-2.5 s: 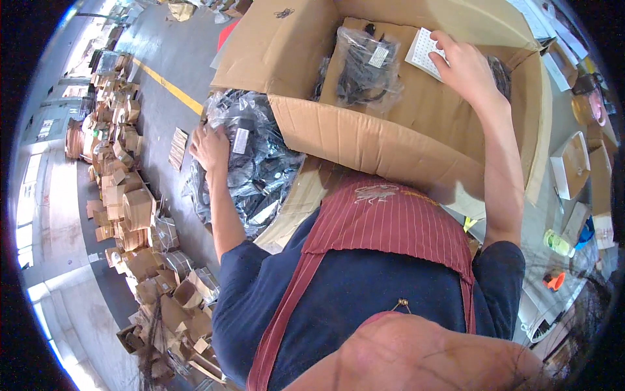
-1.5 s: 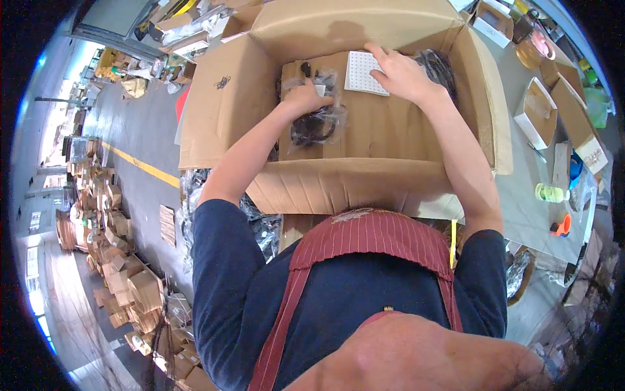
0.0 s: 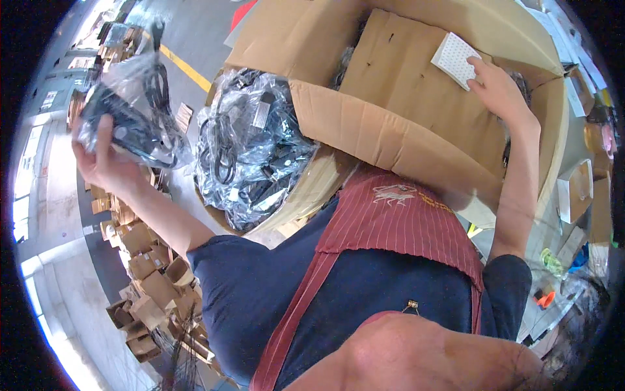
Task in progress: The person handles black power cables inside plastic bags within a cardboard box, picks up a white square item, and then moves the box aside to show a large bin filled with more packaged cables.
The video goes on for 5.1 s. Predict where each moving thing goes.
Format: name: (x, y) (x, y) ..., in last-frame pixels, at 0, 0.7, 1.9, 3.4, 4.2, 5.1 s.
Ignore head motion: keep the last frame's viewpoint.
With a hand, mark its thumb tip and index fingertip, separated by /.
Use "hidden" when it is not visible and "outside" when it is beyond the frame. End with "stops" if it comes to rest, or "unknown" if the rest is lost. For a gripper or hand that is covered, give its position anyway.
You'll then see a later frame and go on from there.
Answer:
black power cable in plastic bag: (134, 112) (221, 110) hidden hidden hidden hidden
left hand: (109, 118)/(91, 110) (222, 111)/(210, 91) (411, 107)/(442, 91) (434, 75)/(452, 56) (428, 74)/(429, 52) (427, 82)/(443, 64)
right hand: (472, 81)/(470, 60) (464, 91)/(462, 73) (474, 102)/(472, 97) (468, 91)/(457, 64) (470, 89)/(475, 65) (469, 89)/(475, 66)

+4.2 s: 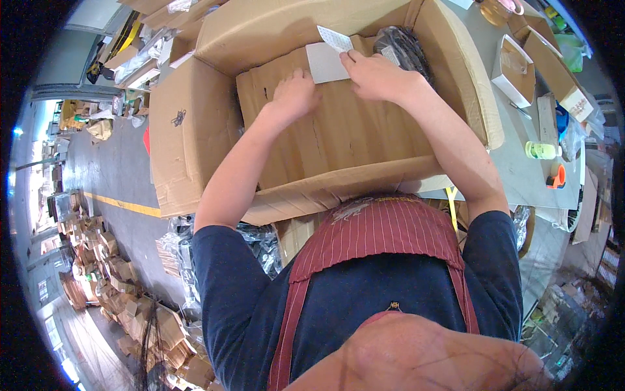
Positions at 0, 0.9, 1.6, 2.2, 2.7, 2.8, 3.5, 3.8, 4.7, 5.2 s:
white sticker sheets: (329, 56) (330, 55) (334, 51) (326, 54) (321, 14) (327, 16) (313, 42) (314, 36) (310, 50) (323, 56)
left hand: (317, 98)/(305, 77) (323, 105)/(324, 75) (333, 86)/(332, 65) (313, 62)/(318, 64) (308, 36)/(316, 32) (317, 47)/(325, 43) (285, 36)/(283, 26) (284, 34)/(279, 22) (319, 51)/(317, 31) (316, 47)/(319, 40)
right hand: (359, 83)/(347, 57) (359, 83)/(349, 57) (368, 85)/(349, 61) (352, 77)/(344, 41) (352, 21)/(347, 13) (361, 18)/(352, 3) (351, 39)/(346, 27) (346, 30)/(345, 20) (329, 79)/(294, 37) (340, 42)/(331, 13)

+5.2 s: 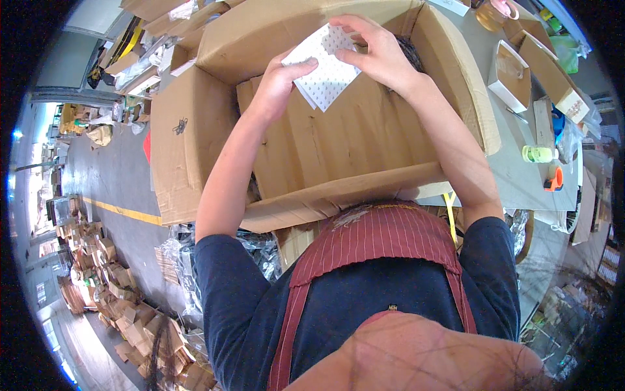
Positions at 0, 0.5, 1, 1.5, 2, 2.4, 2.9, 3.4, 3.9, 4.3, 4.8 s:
white sticker sheets: (323, 66) (315, 70) (308, 69) (309, 69) (307, 67) (323, 64) (334, 49) (321, 70) (321, 72) (331, 61) (334, 24)
left hand: (316, 57)/(319, 51) (308, 54)/(299, 38) (296, 47)/(292, 39) (297, 47)/(293, 38) (294, 46)/(292, 38) (295, 45)/(292, 29) (296, 35)/(313, 45) (297, 43)/(301, 41) (291, 44)/(299, 42) (297, 46)/(302, 40) (307, 57)/(301, 46)
right hand: (340, 53)/(331, 23) (342, 47)/(339, 27) (340, 46)/(339, 34) (336, 44)/(348, 56) (333, 43)/(343, 62) (337, 32)/(334, 39) (349, 26)/(338, 11) (331, 46)/(323, 43) (330, 47)/(323, 43) (337, 37)/(331, 34) (370, 6)/outside

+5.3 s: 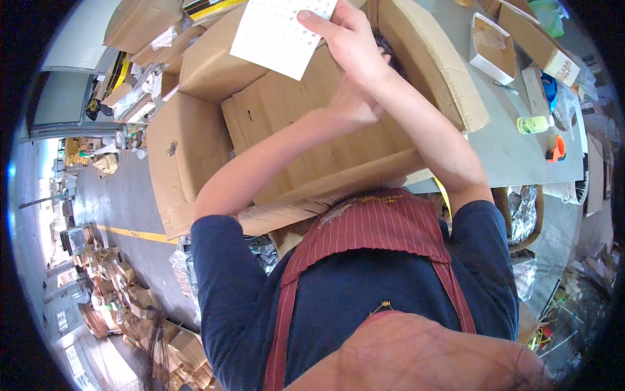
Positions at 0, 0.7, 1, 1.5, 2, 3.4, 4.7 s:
white sticker sheets: (280, 33) (276, 34) (287, 39) (296, 37) (301, 27) (272, 58) (276, 69)
black power cable in plastic bag: (385, 51) (376, 59) (382, 57) (382, 49) (358, 68) (325, 136) (325, 136)
left hand: (389, 93)/(386, 57) (404, 93)/(388, 46) (405, 98)/(405, 68) (396, 80)/(395, 61) (359, 52)/(361, 39) (255, 51)/(266, 47) (248, 54)/(246, 46)
right hand: (302, 13)/(298, 1) (292, 23)/(296, 19) (296, 30)/(305, 31) (306, 27)/(314, 27) (312, 18)/(323, 20) (303, 38)/(305, 16) (294, 53)/(289, 41)

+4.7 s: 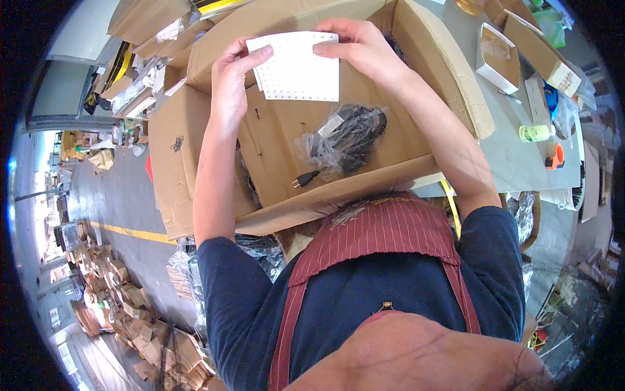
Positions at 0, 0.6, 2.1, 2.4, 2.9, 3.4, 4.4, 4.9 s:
white sticker sheets: (296, 66) (289, 72) (291, 67) (294, 49) (280, 46) (295, 54) (316, 89) (320, 93)
left hand: (267, 49)/(265, 40) (286, 57)/(286, 51) (283, 53)/(281, 45) (266, 48)/(258, 35) (309, 57)/(293, 35) (287, 47)/(290, 43) (305, 60)/(299, 65) (303, 59)/(301, 66)
right hand: (316, 51)/(311, 39) (318, 50)/(314, 36) (318, 47)/(314, 36) (325, 38)/(323, 27) (302, 50)/(290, 39) (318, 35)/(313, 25) (313, 54)/(308, 43) (315, 53)/(310, 42)

